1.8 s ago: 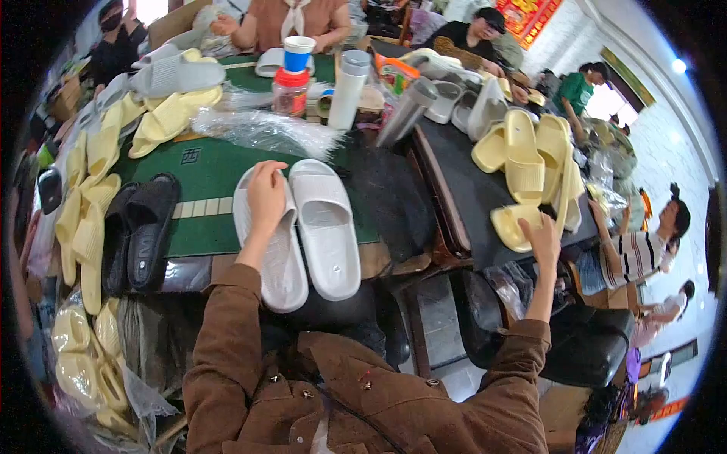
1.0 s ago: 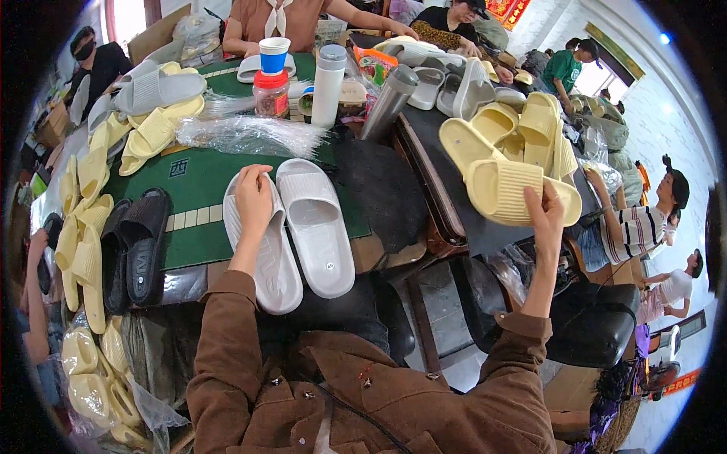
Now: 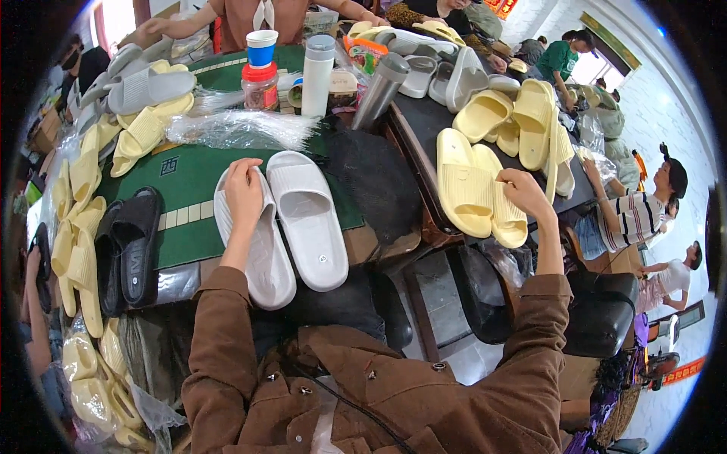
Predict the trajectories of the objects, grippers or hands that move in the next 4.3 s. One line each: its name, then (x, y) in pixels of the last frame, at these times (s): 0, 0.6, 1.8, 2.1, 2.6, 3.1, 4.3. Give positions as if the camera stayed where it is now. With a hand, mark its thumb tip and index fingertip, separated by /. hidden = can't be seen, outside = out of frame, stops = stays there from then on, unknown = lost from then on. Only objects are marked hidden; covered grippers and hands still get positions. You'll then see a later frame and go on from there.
light grey slipper: (257, 238) (252, 232) (87, 249) (77, 269) stops
light grey slipper: (307, 219) (307, 219) (131, 222) (114, 241) (106, 250) stops
yellow slipper: (463, 183) (463, 183) (468, 183) (467, 177) (280, 150) (278, 200) (276, 210)
yellow slipper: (502, 199) (502, 197) (499, 222) (491, 226) (272, 218) (242, 236) (235, 220)
left hand: (249, 170)/(256, 163) (277, 234)/(273, 212) (111, 212)/(107, 216) (100, 243)/(91, 239) (150, 228)/(140, 211) (226, 253)/(207, 227) (223, 226)/(209, 204)
right hand: (508, 183)/(500, 179) (510, 184)/(494, 167) (502, 190)/(489, 183) (501, 194)/(491, 182) (318, 207)/(308, 181) (312, 193)/(297, 179) (355, 90)/(339, 77)

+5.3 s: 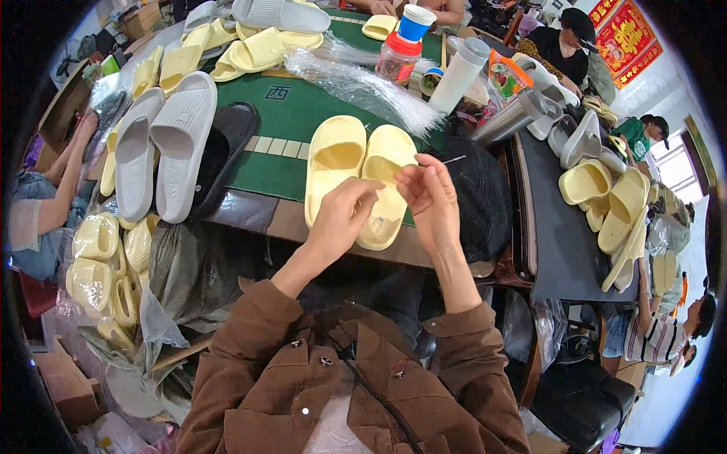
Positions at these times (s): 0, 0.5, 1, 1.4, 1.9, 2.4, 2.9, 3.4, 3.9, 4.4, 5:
yellow slipper: (386, 184) (386, 184) (386, 184) (385, 184) (386, 183) (385, 185) (390, 212) stops
yellow slipper: (334, 170) (334, 170) (334, 170) (335, 175) (335, 175) (336, 175) (343, 195) (345, 194) (343, 195) (342, 205) (342, 205)
thin clear plastic tie: (429, 166) (392, 198) (359, 185) hidden hidden hidden (389, 129) (370, 126) (373, 124) (376, 125) (382, 128)
left hand: (372, 200)/(379, 183) (325, 211)/(326, 207) (336, 186)/(337, 176) (371, 205)/(338, 152) (370, 189)/(348, 154) (364, 175)/(355, 156) (380, 190)/(364, 181) (380, 194)/(366, 187) (378, 196)/(363, 182) (374, 134)/(372, 122) (381, 134)/(378, 133)
right hand: (431, 169)/(415, 158) (464, 182)/(462, 175) (383, 195)/(382, 180) (372, 174)/(377, 161) (371, 166)/(378, 160) (371, 178)/(376, 172) (409, 132)/(412, 124) (377, 123)/(373, 120) (379, 125)/(376, 124) (381, 133)/(376, 129) (387, 130)/(384, 127)

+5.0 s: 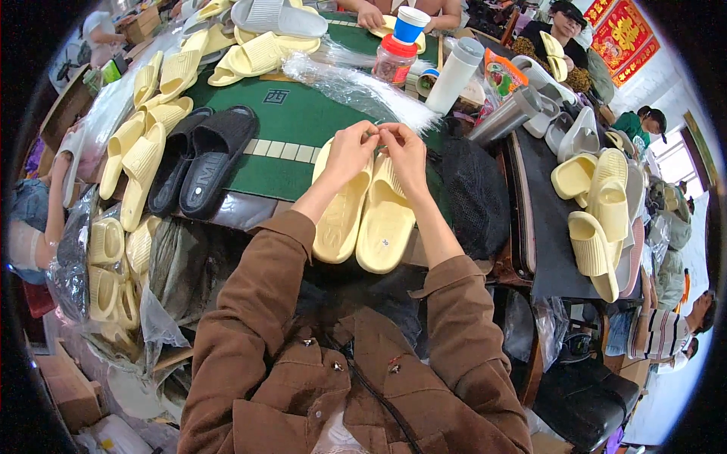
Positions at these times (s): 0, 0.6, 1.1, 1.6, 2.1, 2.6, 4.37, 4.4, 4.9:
thin clear plastic tie: (378, 129) (374, 126) (374, 127) (374, 127) (375, 128) (375, 128) (415, 143) (424, 146) hidden
left hand: (377, 135)/(374, 134) (368, 131)/(368, 133) (372, 136)/(372, 136) (371, 135)/(371, 134) (371, 136)/(372, 133) (368, 137)/(371, 129) (359, 138)/(361, 118) (357, 138)/(358, 118) (358, 138)/(365, 130)
right hand: (383, 131)/(380, 128) (384, 132)/(380, 128) (381, 135)/(380, 132) (381, 134)/(378, 132) (384, 133)/(381, 130) (384, 132)/(381, 125) (501, 149)/(486, 147) (518, 158)/(503, 155) (599, 277)/(611, 266)

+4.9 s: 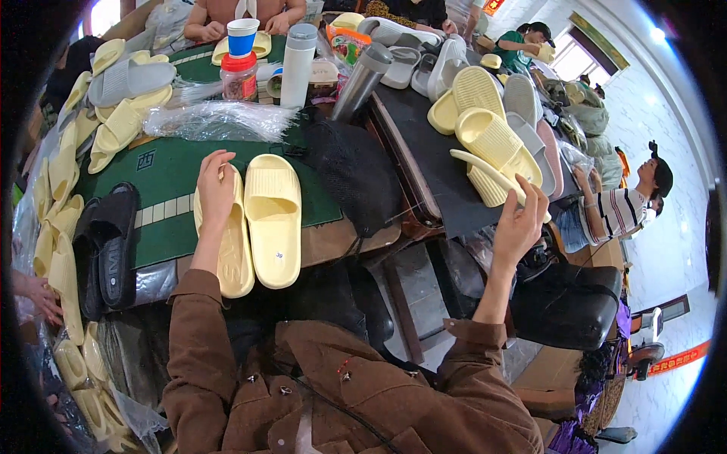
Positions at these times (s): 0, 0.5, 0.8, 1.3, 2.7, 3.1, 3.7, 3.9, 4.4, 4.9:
yellow slipper: (273, 220) (273, 220) (273, 220) (274, 218) (98, 208) (120, 206) stops
yellow slipper: (227, 230) (227, 230) (227, 230) (220, 226) (72, 241) stops
yellow slipper: (498, 182) (493, 167) (487, 165) (489, 176) (377, 161) (200, 226) (209, 248) (216, 254) (216, 230) (204, 234)
yellow slipper: (498, 148) (498, 148) (495, 122) (487, 133) (403, 117) (254, 182) (250, 202) (246, 210) stops
left hand: (226, 166)/(230, 155) (227, 166)/(233, 156) (224, 165)/(230, 153) (249, 250)/(244, 229) (109, 217)/(97, 201) (147, 232)/(140, 210) (190, 255)/(168, 220) (194, 256)/(181, 215) (204, 215)/(200, 183) (229, 231)/(220, 199)
right hand: (516, 194)/(524, 178) (508, 177)/(522, 148) (514, 167)/(505, 139) (506, 167)/(500, 166) (408, 158)/(402, 138) (237, 207)/(224, 188) (295, 168)/(289, 157) (287, 205)/(289, 196) (310, 203)/(300, 195) (318, 207)/(302, 196)

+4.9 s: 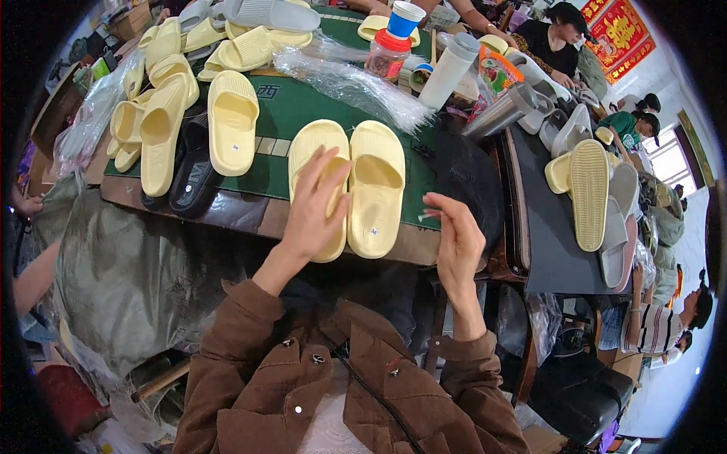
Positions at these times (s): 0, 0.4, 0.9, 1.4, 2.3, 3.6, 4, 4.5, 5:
thin clear plastic tie: (429, 213) (407, 263) (392, 226) (356, 196) hidden hidden (369, 122) (374, 122) (344, 123)
left hand: (341, 196)/(346, 163) (400, 263)/(411, 251) (324, 223)/(328, 217) (335, 204)/(334, 197) (366, 201)/(343, 164) (363, 179)/(345, 169) (364, 174)/(348, 166) (368, 183)/(350, 184) (372, 182)/(351, 185)
right hand: (439, 214)/(431, 198) (444, 259)/(418, 253) (475, 210)/(474, 185) (384, 193)/(377, 190) (363, 168)/(367, 172) (380, 182)/(370, 166) (392, 120)/(401, 116) (381, 106)/(381, 107) (337, 119)/(339, 118)

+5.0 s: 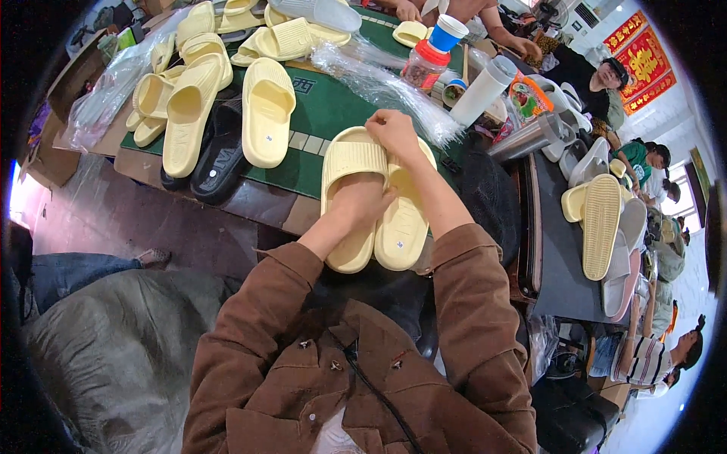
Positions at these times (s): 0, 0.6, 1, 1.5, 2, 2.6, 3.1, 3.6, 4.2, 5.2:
thin clear plastic tie: (373, 127) (398, 128) (397, 126) (393, 129) (392, 127) (394, 127) (393, 128) (390, 128) (402, 132) (407, 134)
left hand: (397, 190)/(374, 190) (377, 195)/(381, 181) (392, 134)/(394, 125) (390, 132)/(388, 130) (385, 131)/(386, 131) (389, 134)/(391, 132) (389, 134)/(391, 131) (388, 135)/(390, 132) (389, 136)/(390, 136) (382, 134)/(385, 134)
right hand: (367, 123)/(368, 122) (412, 122)/(405, 127) (402, 127)/(398, 130) (399, 131)/(401, 125) (402, 130)/(399, 121) (402, 131)/(396, 124) (400, 132)/(395, 125) (399, 133)/(392, 127) (415, 126)/(406, 122) (444, 129)/(434, 126)

